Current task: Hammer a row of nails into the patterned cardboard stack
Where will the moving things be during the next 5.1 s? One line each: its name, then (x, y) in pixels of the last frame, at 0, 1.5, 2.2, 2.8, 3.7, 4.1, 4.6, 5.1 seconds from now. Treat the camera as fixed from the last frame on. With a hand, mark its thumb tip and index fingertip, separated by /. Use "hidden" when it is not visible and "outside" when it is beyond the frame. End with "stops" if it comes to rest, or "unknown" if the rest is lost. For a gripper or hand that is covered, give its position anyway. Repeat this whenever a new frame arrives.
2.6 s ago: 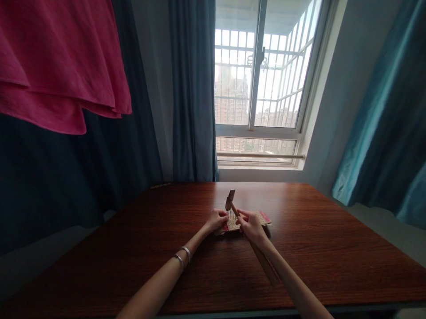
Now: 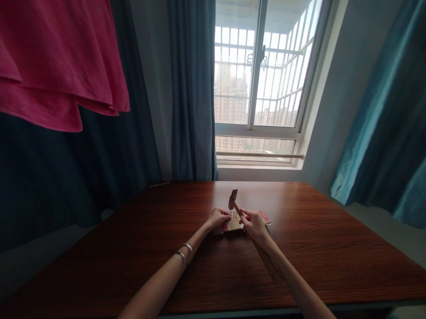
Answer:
wooden-handled hammer: (248, 226) (275, 237) (271, 239) (289, 239) (284, 235) stops
left hand: (233, 218)/(231, 219) (231, 248)/(237, 249) (257, 310)/(261, 304) (214, 236)/(212, 218) (212, 232)/(215, 215) unknown
right hand: (241, 216)/(238, 208) (267, 236)/(270, 226) (266, 238)/(271, 234) (287, 235)/(289, 234) (283, 232)/(284, 230) (284, 231)/(284, 229) (268, 227)/(268, 218) (247, 230)/(246, 213)

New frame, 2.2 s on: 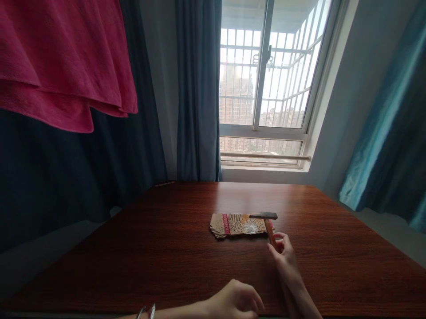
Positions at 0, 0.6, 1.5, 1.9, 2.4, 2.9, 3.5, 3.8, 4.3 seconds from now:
wooden-handled hammer: (274, 245) (293, 245) (289, 241) stops
left hand: (259, 318)/(263, 312) (216, 238)/(215, 219) (215, 233)/(218, 216) unknown
right hand: (270, 243)/(274, 238) (292, 240)/(294, 239) (287, 237)/(288, 235) (289, 236)/(288, 234) (272, 231)/(272, 222) (250, 233)/(250, 216) (251, 230)/(249, 218) unknown

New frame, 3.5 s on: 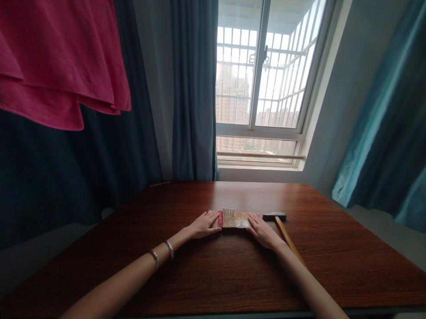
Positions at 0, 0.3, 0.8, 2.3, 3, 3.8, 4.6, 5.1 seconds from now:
patterned cardboard stack: (234, 220) (235, 220) (234, 221) (237, 225) (241, 221) (326, 233) (330, 239) (333, 240)
left hand: (220, 230)/(222, 212) (220, 230)/(222, 212) (219, 234)/(222, 211) (215, 229)/(222, 212) (213, 223)/(214, 201) (210, 227)/(213, 214) stops

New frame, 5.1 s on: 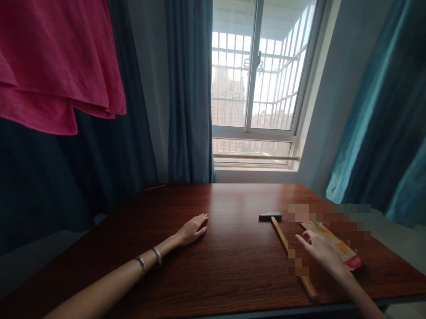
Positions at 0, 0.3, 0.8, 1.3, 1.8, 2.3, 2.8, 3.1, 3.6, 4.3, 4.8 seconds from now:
wooden-handled hammer: (284, 241) (284, 241) (268, 237) (198, 236) (143, 239) (131, 242) (128, 248) (127, 249) (125, 250) (129, 245) (129, 245)
patterned cardboard stack: (326, 237) (326, 237) (326, 237) (326, 237) (326, 237) (322, 235) (303, 230) (248, 218) (199, 212) stops
left hand: (206, 229)/(209, 218) (205, 229)/(208, 219) (215, 226)/(216, 229) unknown
right hand: (303, 236)/(306, 239) (286, 243)/(291, 243) (265, 235)/(265, 232) (197, 245)/(198, 239) (295, 229)/(297, 217) (318, 244)/(336, 229) (304, 238)/(314, 221) (252, 227)/(255, 207) (206, 225)/(208, 201) (199, 216)/(200, 214) (207, 213)/(203, 213)

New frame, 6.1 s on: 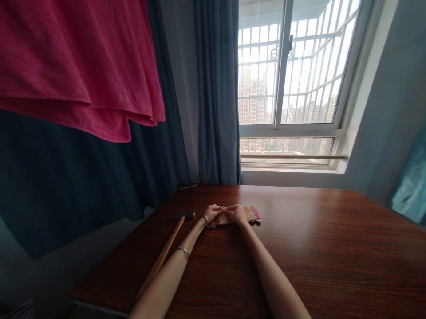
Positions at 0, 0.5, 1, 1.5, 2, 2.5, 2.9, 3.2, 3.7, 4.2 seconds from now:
small bunch of nails: (220, 210) (217, 209) (213, 207) (218, 231) (219, 234) (218, 235) stops

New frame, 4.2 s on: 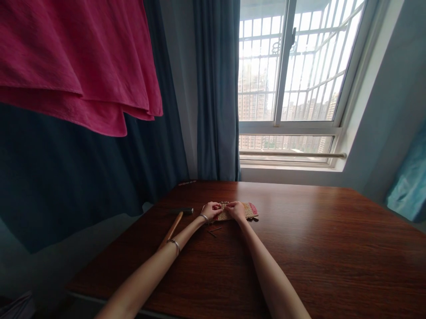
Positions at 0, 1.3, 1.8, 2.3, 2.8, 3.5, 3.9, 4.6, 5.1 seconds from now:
small bunch of nails: (226, 206) (223, 232) stops
small bunch of nails: (222, 206) (222, 206) (222, 206) (223, 205) (224, 203) (223, 198) (221, 223) (213, 230) (211, 231)
left hand: (223, 211)/(222, 207) (225, 211)/(223, 209) (225, 211)/(223, 209) (228, 208)/(226, 207) (228, 207)/(225, 207) (228, 201)/(227, 203) (222, 226)/(222, 225) (210, 232)/(210, 234) (208, 231)/(208, 231)
right hand: (226, 207)/(227, 207) (227, 236)/(224, 235) (229, 214)/(228, 212) stops

